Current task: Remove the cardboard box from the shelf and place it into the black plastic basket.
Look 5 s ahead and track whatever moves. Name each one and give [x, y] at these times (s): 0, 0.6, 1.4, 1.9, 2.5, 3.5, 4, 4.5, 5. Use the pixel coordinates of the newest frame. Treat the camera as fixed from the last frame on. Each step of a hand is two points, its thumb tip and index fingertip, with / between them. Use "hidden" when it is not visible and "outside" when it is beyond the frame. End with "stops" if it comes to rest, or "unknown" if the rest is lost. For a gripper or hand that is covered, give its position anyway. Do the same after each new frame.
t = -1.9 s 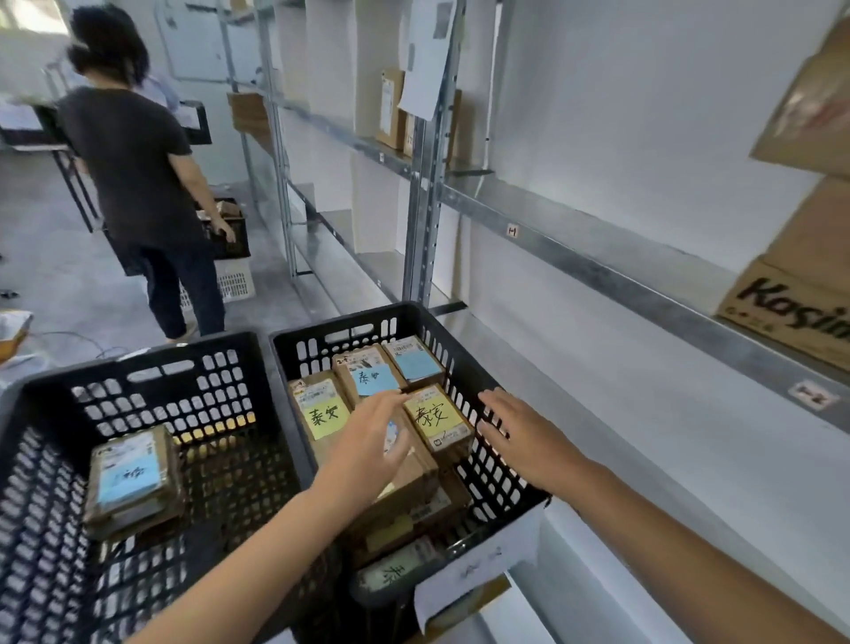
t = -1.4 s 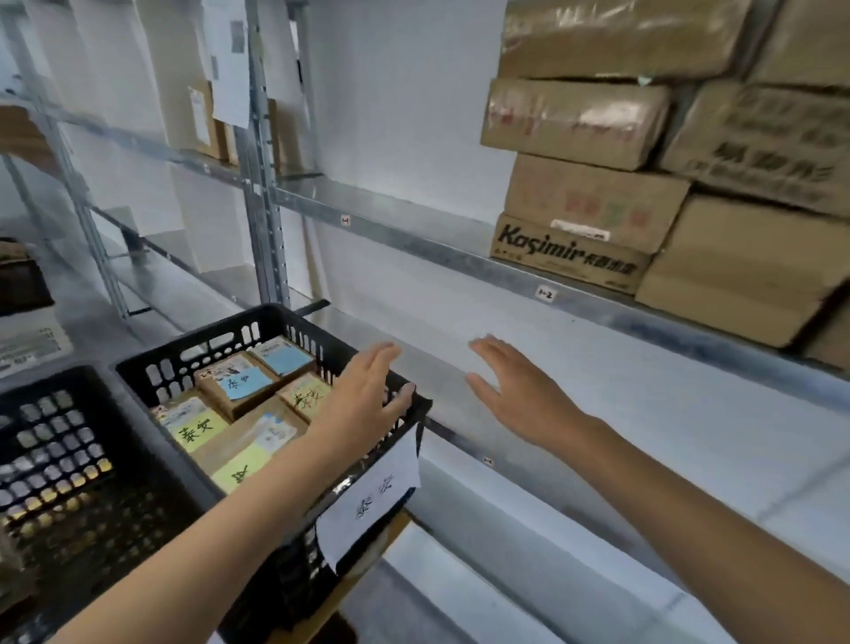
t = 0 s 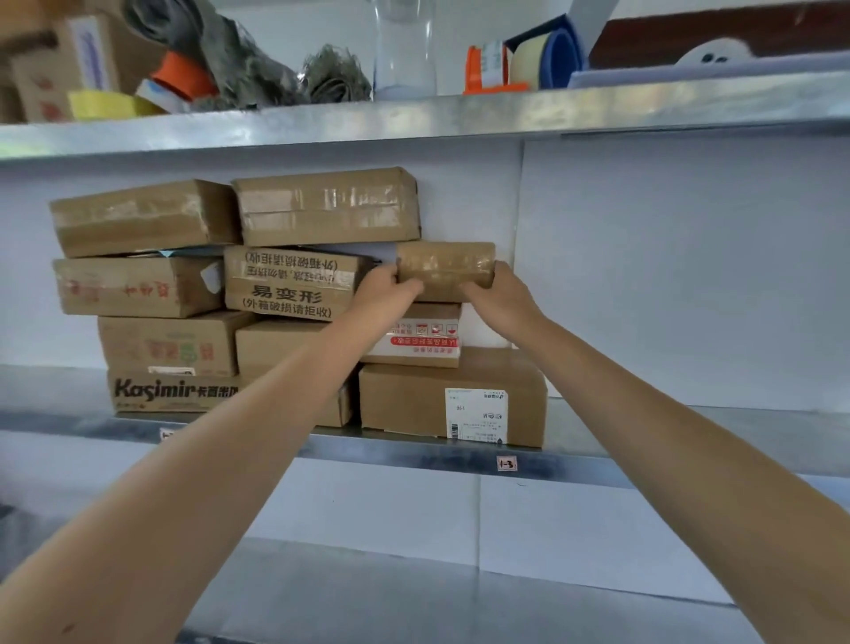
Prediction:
small cardboard box with yellow note: [446, 270] [473, 269] [473, 269] [507, 308] [475, 459] [348, 622] [284, 640] outside outside
left hand: [421, 285]/[417, 274] [420, 248]/[422, 276] [410, 252]/[427, 272] [435, 295]/[446, 302] [407, 453]/[412, 446] outside outside outside outside
right hand: [463, 282]/[474, 275] [492, 251]/[509, 258] [507, 242]/[518, 250] [563, 288]/[560, 317] [524, 472]/[525, 441] [419, 562]/[425, 610] [351, 612]/[350, 605] [211, 609]/[214, 585] outside

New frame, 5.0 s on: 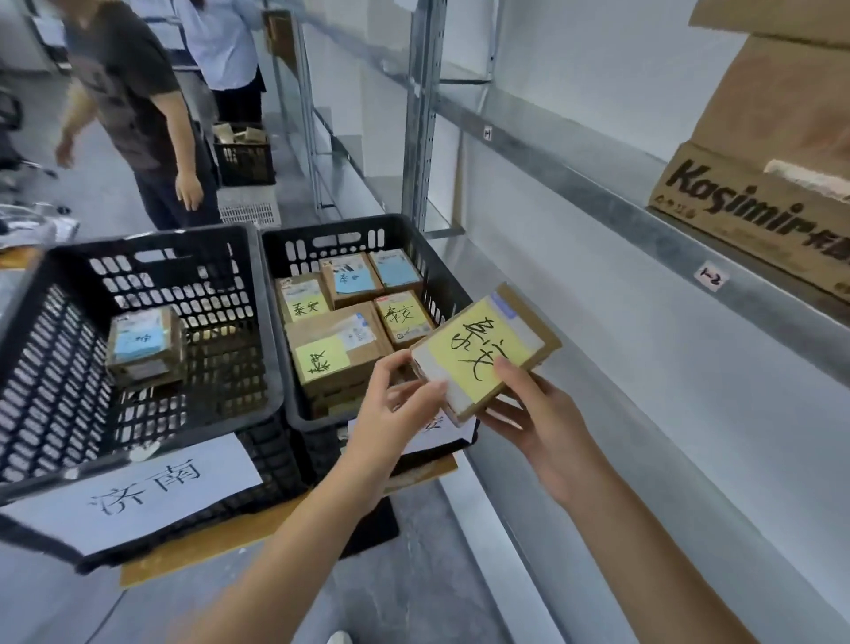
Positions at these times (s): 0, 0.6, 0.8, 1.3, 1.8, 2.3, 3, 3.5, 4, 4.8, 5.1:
small cardboard box with yellow note: [485, 351] [387, 333] [355, 358] [346, 349] [342, 386] [357, 417] [346, 407] stops
left hand: [443, 382]/[424, 355] [304, 299]/[317, 288] [292, 290]/[304, 279] [300, 295]/[310, 282] [299, 295]/[309, 280] [300, 295]/[309, 279] [362, 294]/[358, 268] [639, 251]/[647, 188] unknown
right hand: [496, 367]/[488, 359] [403, 333]/[405, 327] [368, 350]/[369, 337] [356, 348]/[331, 324] [329, 381]/[326, 378] [341, 430]/[330, 408] [403, 318]/[401, 299] [721, 251]/[751, 196] unknown

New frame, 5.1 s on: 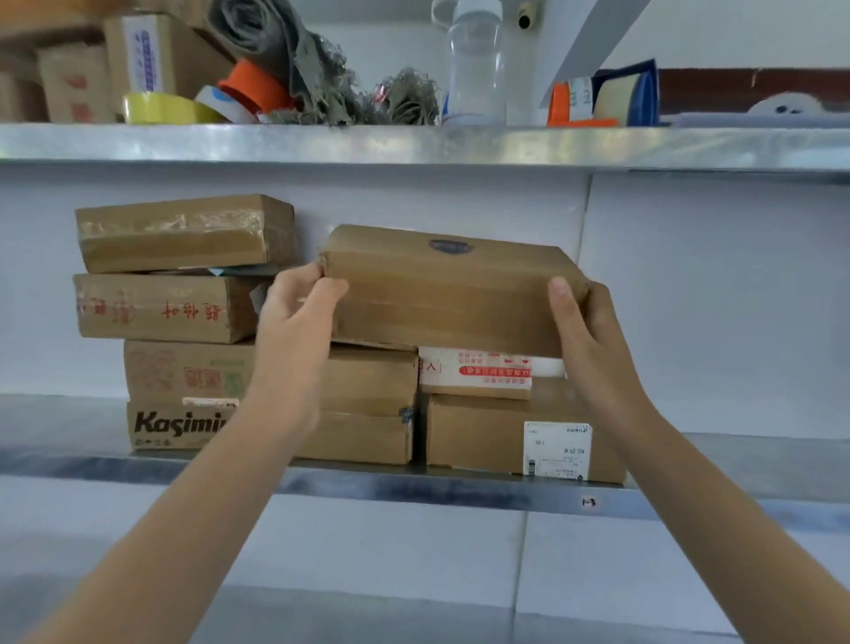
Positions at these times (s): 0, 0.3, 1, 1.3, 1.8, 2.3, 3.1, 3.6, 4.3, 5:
long cardboard box with blue shield logo and blue note: [452, 291] [435, 415] [366, 545] [352, 600] outside outside outside hidden hidden hidden
left hand: [341, 280]/[342, 265] [304, 402]/[292, 432] [217, 615]/[226, 589] outside outside outside outside unknown
right hand: [563, 276]/[557, 279] [553, 410]/[573, 423] [488, 546]/[506, 523] [469, 572]/[486, 568] outside/[457, 624] outside outside unknown

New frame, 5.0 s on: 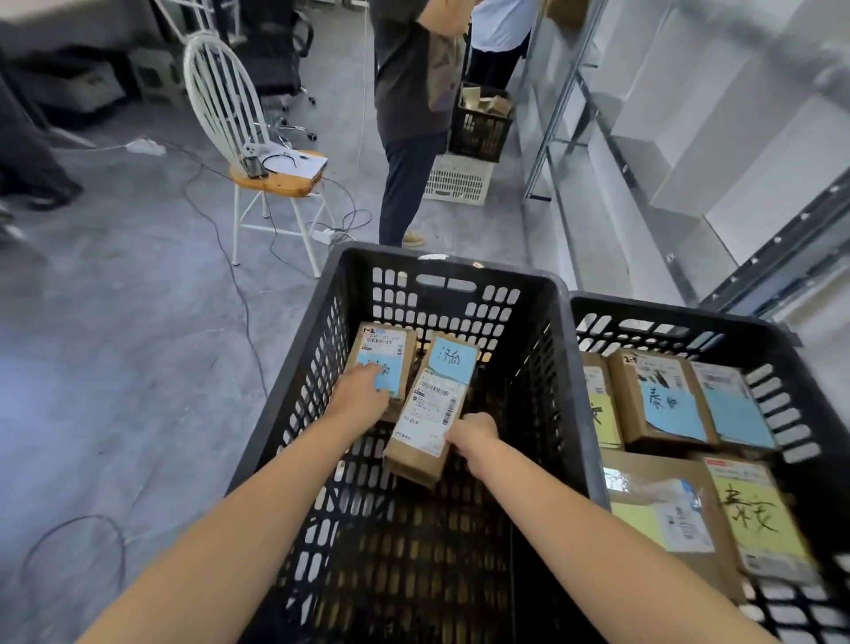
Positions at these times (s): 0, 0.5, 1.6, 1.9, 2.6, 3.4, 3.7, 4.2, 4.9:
left hand: [380, 389]/[379, 366] [466, 350]/[470, 306] unknown
right hand: [448, 438]/[448, 428] [545, 348]/[552, 299] unknown

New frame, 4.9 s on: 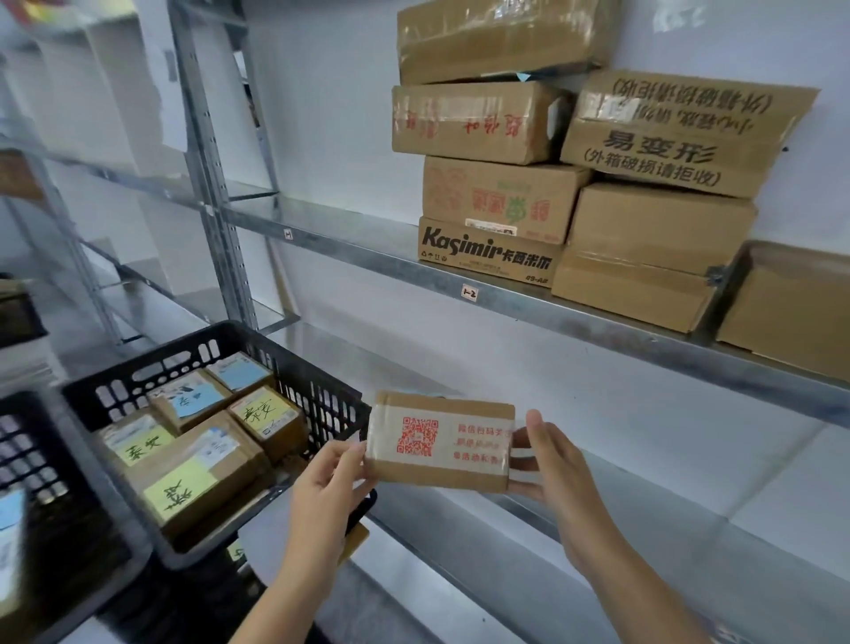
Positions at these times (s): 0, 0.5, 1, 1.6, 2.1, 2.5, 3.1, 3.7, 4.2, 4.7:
small cardboard box with red-and-white tape and blue note: [440, 442] [411, 434] [271, 420] outside [161, 350] [120, 371] [119, 390] [120, 398] [104, 392] [104, 392]
left hand: [359, 448]/[378, 458] [340, 438]/[359, 453] [218, 437]/[217, 454] outside [33, 428]/[44, 409] [88, 403]/[83, 378] [101, 404]/[82, 391] [102, 408]/[93, 411] [103, 384]/[94, 380] [156, 339]/[145, 313]
right hand: [529, 413]/[504, 439] [473, 432]/[464, 407] [330, 398]/[331, 375] [32, 405]/[49, 406] [179, 335]/[187, 345] [139, 354]/[146, 368] [137, 371]/[139, 400] [136, 382]/[144, 400] [148, 374]/[151, 383] [190, 327]/[198, 304]

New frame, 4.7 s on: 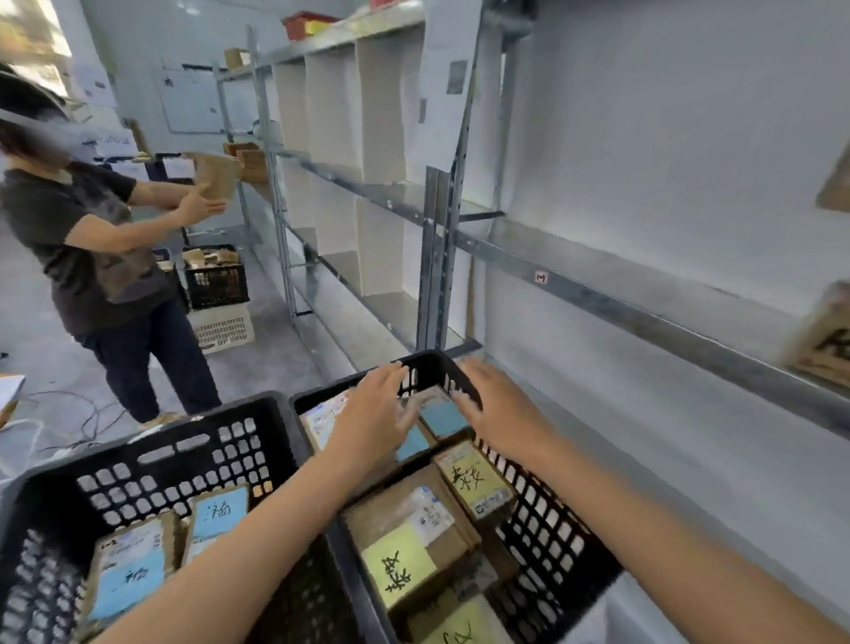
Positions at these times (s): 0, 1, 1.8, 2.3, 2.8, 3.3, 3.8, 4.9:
wide cardboard box with white labels and blue note: hidden hidden hidden hidden hidden hidden outside [503, 594]
left hand: [415, 397]/[404, 361] outside unknown
right hand: [451, 392]/[456, 359] outside unknown

